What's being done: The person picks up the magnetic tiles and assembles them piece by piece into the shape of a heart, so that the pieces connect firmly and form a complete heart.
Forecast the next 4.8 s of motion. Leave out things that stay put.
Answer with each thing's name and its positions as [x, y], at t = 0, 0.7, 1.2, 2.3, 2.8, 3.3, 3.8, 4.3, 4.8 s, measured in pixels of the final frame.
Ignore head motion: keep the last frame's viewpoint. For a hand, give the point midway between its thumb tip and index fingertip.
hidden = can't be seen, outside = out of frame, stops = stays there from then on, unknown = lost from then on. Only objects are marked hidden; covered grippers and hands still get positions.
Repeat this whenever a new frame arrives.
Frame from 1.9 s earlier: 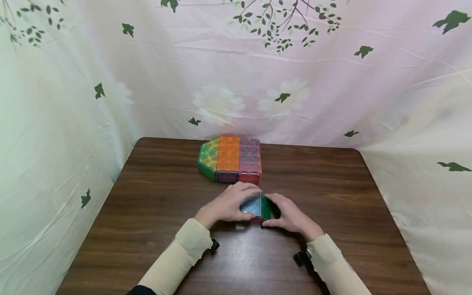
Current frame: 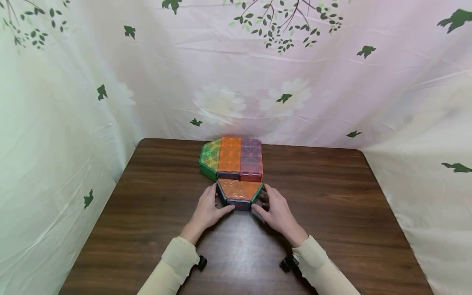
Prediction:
orange-topped trapezoid magnetic tile block: [240, 193] [239, 189] [239, 186] [238, 186] [239, 187] [237, 187] [236, 188] [225, 180] [217, 168]
large green, orange and purple magnetic tile assembly: [232, 158] [232, 158] [232, 158] [231, 157] [238, 157] [241, 158] [243, 159] [252, 165] [249, 167]
left hand: [228, 195] [230, 192] [227, 190] [244, 189] [244, 189] [240, 188] [239, 188] [219, 180] [214, 177]
right hand: [260, 195] [260, 192] [262, 188] [258, 167] [262, 174] [266, 174] [273, 159] [279, 177] [275, 185]

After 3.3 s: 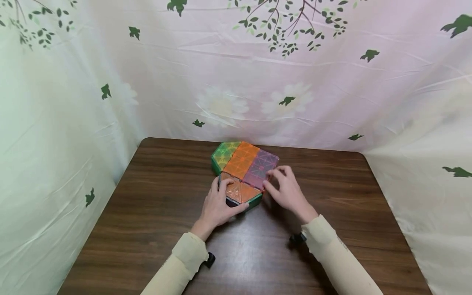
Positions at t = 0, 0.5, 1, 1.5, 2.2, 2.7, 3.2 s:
orange-topped trapezoid magnetic tile block: [240, 192] [239, 193] [228, 185] [220, 173] [222, 167] [234, 158] [233, 158]
large green, orange and purple magnetic tile assembly: [244, 162] [246, 163] [256, 169] [253, 172] [253, 174] [260, 178] [259, 176]
left hand: [244, 193] [243, 193] [222, 185] [217, 182] [226, 182] [231, 180] [233, 180]
right hand: [269, 178] [276, 163] [283, 181] [279, 189] [279, 171] [285, 185] [285, 180]

